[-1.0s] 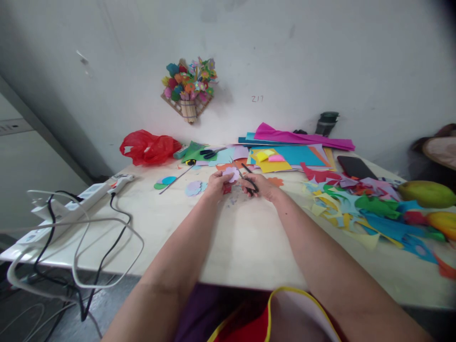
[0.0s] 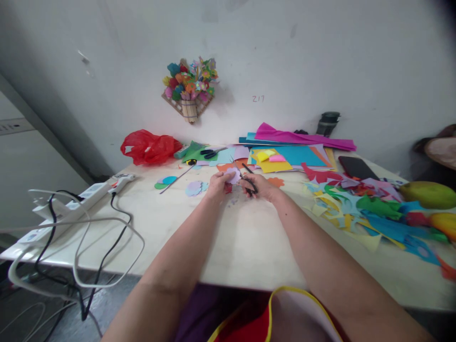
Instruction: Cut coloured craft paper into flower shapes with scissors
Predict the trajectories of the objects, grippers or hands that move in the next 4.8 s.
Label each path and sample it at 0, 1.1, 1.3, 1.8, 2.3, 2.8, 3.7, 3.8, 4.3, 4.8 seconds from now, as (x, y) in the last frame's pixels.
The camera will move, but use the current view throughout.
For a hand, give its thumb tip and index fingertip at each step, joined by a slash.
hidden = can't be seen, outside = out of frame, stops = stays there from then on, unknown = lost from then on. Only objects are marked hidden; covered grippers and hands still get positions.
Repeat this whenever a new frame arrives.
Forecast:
black-handled scissors: (244, 179) (243, 179) (244, 178) (255, 169) (252, 170) (252, 169) (254, 168) (254, 168) (253, 169) (256, 177)
left hand: (237, 172)/(232, 173) (234, 171)/(230, 172) (234, 172)/(230, 171) (240, 178)/(236, 178) (244, 183)/(241, 181) (240, 178)/(237, 178) (245, 184)/(242, 182) (245, 185)/(243, 183) (243, 179)/(237, 181) (243, 179)/(240, 178)
right hand: (237, 184)/(241, 185) (236, 183)/(242, 185) (237, 182)/(242, 184) (243, 173)/(251, 169) (245, 179)/(248, 171) (245, 178)/(249, 170) (245, 176)/(250, 170) (244, 176)/(250, 171) (243, 175)/(248, 170) (244, 178)/(252, 180)

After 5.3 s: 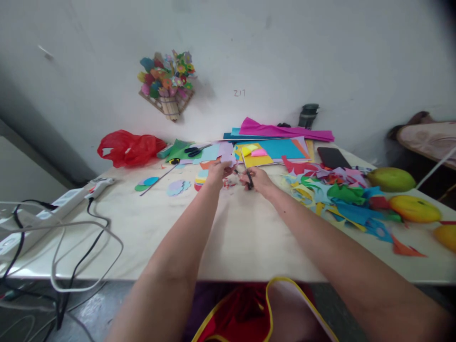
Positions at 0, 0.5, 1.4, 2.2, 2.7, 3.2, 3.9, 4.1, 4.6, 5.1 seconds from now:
black-handled scissors: (248, 173) (256, 173) stops
lilac paper flower cutout: (227, 160) (236, 163) (241, 165) stops
left hand: (233, 162)/(230, 163) (240, 166)/(238, 164) (243, 168)/(243, 164) (245, 168)/(244, 164) (246, 167)/(243, 164) (245, 168)/(243, 164) (244, 167)/(242, 162) (244, 167)/(242, 163) (244, 168)/(242, 164) (245, 170)/(245, 166)
right hand: (236, 178)/(243, 175) (249, 175)/(253, 179) (249, 179)/(253, 182) (249, 179)/(252, 181) (249, 179)/(253, 181) (249, 178)/(253, 181) (249, 181)/(253, 181) (248, 181)/(252, 181) (250, 180)/(253, 182) (252, 176)/(255, 183)

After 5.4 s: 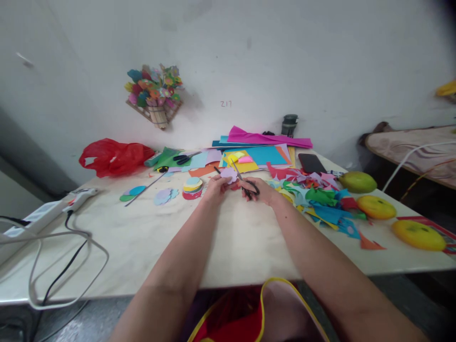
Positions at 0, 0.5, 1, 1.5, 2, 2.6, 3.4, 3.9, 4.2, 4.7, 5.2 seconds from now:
black-handled scissors: (242, 180) (242, 180) (241, 183) (241, 182) (241, 182) (241, 183) (240, 183) (244, 179) (247, 175) (248, 172) (250, 172)
lilac paper flower cutout: (229, 174) (228, 176) (227, 176) (227, 177) (227, 176) (226, 176) (225, 175) (225, 175) (228, 175) (234, 177) (236, 186)
left hand: (231, 178)/(231, 174) (230, 180)/(231, 175) (231, 178)/(230, 176) (232, 178)/(230, 174) (232, 178)/(229, 174) (231, 177)/(228, 174) (230, 177)/(228, 174) (229, 176)/(228, 173) (232, 177)/(230, 175) (240, 179)/(237, 178) (239, 184)/(233, 185)
right hand: (237, 183)/(241, 189) (237, 186)/(240, 190) (235, 189)/(239, 191) (236, 188)/(239, 190) (236, 188)/(239, 190) (237, 187)/(239, 190) (237, 187)/(240, 191) (236, 188)/(240, 184) (238, 183)/(242, 178) (239, 181)/(244, 175) (240, 179)/(246, 174)

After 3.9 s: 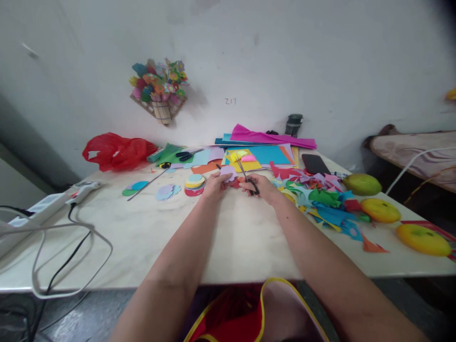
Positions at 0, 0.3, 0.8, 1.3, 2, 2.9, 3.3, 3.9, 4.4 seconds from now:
black-handled scissors: (247, 178) (250, 173) (251, 171) (253, 171) (247, 174) (243, 179) stops
lilac paper flower cutout: (228, 173) (231, 173) (237, 175) (238, 184) (234, 178) (232, 177) (233, 177) stops
left hand: (232, 174)/(231, 171) (234, 175)/(232, 173) (242, 177)/(240, 176) (241, 182)/(235, 183) (235, 175)/(229, 179) (232, 172)/(225, 177) (235, 173)/(227, 177) (237, 171)/(228, 177) (238, 170)/(228, 176)
right hand: (238, 186)/(242, 182) (240, 181)/(245, 176) (241, 179)/(247, 174) (243, 177)/(248, 172) (240, 179)/(243, 181) (237, 185)/(240, 187) stops

